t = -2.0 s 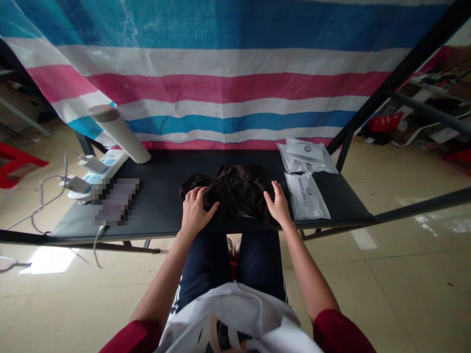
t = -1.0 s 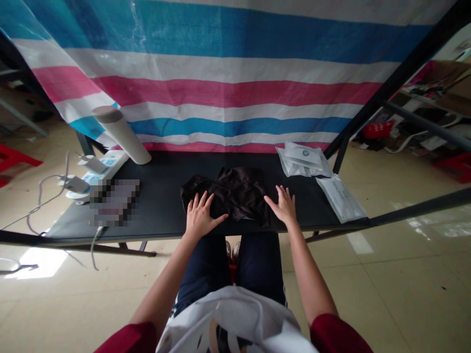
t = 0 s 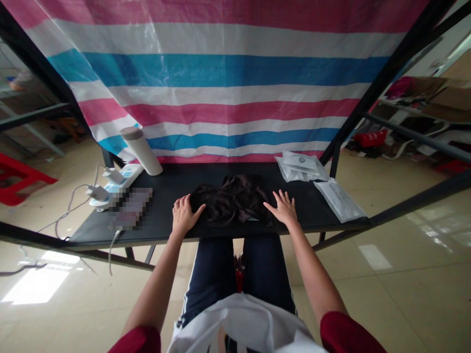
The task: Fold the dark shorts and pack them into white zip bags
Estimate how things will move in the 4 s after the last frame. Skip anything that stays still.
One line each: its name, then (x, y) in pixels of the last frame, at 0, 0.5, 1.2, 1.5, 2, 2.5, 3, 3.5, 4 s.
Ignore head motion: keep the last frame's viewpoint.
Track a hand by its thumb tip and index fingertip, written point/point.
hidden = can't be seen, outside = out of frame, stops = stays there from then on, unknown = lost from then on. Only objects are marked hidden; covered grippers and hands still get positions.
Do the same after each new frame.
dark brown shorts: (230, 200) (229, 200) (242, 199) (239, 200) (237, 207) (236, 200) (236, 201) (237, 199) (236, 208)
left hand: (204, 206)/(190, 194) (197, 205)/(193, 208) (234, 196)/(232, 189) (228, 227)/(230, 210) (214, 234)/(225, 223) (217, 208)/(212, 205) (222, 205)/(215, 203) (221, 202)/(217, 191) (210, 207)/(213, 208)

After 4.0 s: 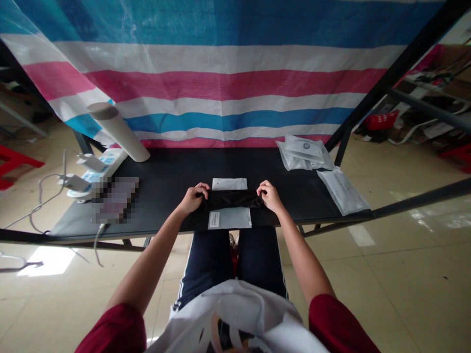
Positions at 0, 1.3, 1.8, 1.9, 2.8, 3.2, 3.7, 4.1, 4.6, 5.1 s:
dark brown shorts: (232, 199) (232, 198) (232, 205) (232, 204) (232, 193) (227, 190) (228, 187) (233, 194) (264, 189) (254, 201)
white zip bag: (230, 208) (230, 208) (230, 208) (230, 208) (230, 208) (230, 208) (228, 200) (228, 205) (223, 201) (222, 195)
left hand: (202, 200)/(206, 200) (231, 222)/(222, 206) (230, 237)/(230, 222) (223, 235)/(232, 223) (233, 202)/(227, 191) (226, 204)/(221, 192) (227, 202)/(223, 194) (227, 203)/(224, 199) (248, 208)/(239, 207) (238, 203)/(237, 205)
right hand: (263, 193)/(259, 197) (244, 170)/(242, 162) (228, 184)/(228, 179) (228, 184)/(229, 180) (233, 219)/(231, 204) (231, 191)/(227, 184) (227, 181)/(227, 178) (235, 195)/(234, 192) (268, 188)/(258, 187) (257, 196)/(253, 202)

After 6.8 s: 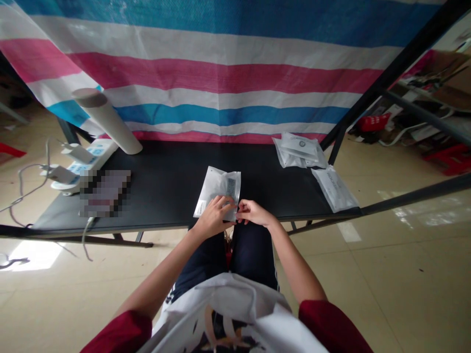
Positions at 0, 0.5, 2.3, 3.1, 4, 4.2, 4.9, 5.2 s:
white zip bag: (219, 194) (217, 190) (303, 189) stops
white zip bag with logo: (334, 188) (334, 188) (330, 188) (250, 194) (228, 200) (227, 201) (223, 202) (221, 199)
left hand: (235, 222)/(237, 210) (232, 213)/(235, 214) (215, 218)/(216, 218) (204, 208)/(204, 205) (228, 173)/(226, 177) (227, 173)/(228, 175) stops
right hand: (232, 216)/(240, 212) (233, 208)/(242, 208) (317, 184)/(335, 171) (233, 191)/(247, 166) (231, 171)/(232, 179) (230, 172)/(231, 177) (235, 191)/(232, 194) (238, 214)/(236, 221)

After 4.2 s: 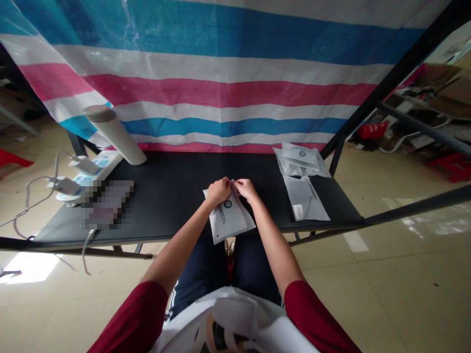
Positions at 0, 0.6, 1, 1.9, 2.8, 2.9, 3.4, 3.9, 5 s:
dark brown shorts: hidden hidden hidden hidden hidden hidden (259, 200) (232, 200) (227, 198)
left hand: (229, 183)/(229, 184) (231, 184)/(232, 185) (232, 182)/(233, 184) (231, 210)/(222, 188) (230, 211)/(219, 188) (231, 212)/(220, 188) (238, 217)/(232, 196) (220, 202)/(210, 187) (202, 205)/(200, 191)
right hand: (232, 181)/(232, 187) (237, 201)/(234, 204) (240, 226)/(238, 232) (227, 202)/(229, 201) (227, 202)/(228, 206) (226, 204)/(229, 207) (262, 199)/(260, 197) (245, 198)/(246, 199) (251, 194)/(256, 202)

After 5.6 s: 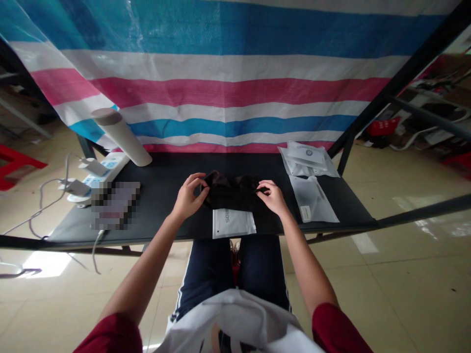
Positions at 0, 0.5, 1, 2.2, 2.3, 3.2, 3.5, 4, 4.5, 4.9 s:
dark brown shorts: (233, 192) (233, 199) (227, 201) (228, 196) stops
left hand: (208, 190)/(207, 189) (232, 214)/(227, 197) (196, 205)/(190, 196) (178, 189)/(175, 182) (180, 190)/(175, 181) (183, 191)/(176, 180) unknown
right hand: (258, 193)/(257, 192) (243, 204)/(242, 196) (242, 207)/(247, 190) (268, 188)/(263, 183) (270, 187)/(267, 181) (266, 186)/(269, 177) stops

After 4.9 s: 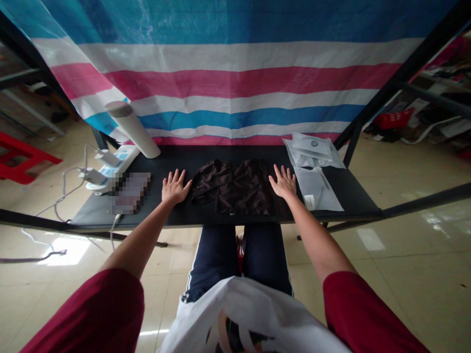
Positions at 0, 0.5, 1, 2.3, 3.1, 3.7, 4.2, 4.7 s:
dark brown shorts: (233, 186) (233, 187) (243, 188) (239, 193) (240, 193) (241, 201) (242, 205) (236, 189)
right hand: (270, 176)/(276, 166) (270, 177)/(274, 168) (270, 177)/(274, 168) (269, 199)/(269, 208) (262, 190)/(264, 183) (272, 196)/(265, 195) (273, 205)/(269, 205) (262, 190)/(266, 182)

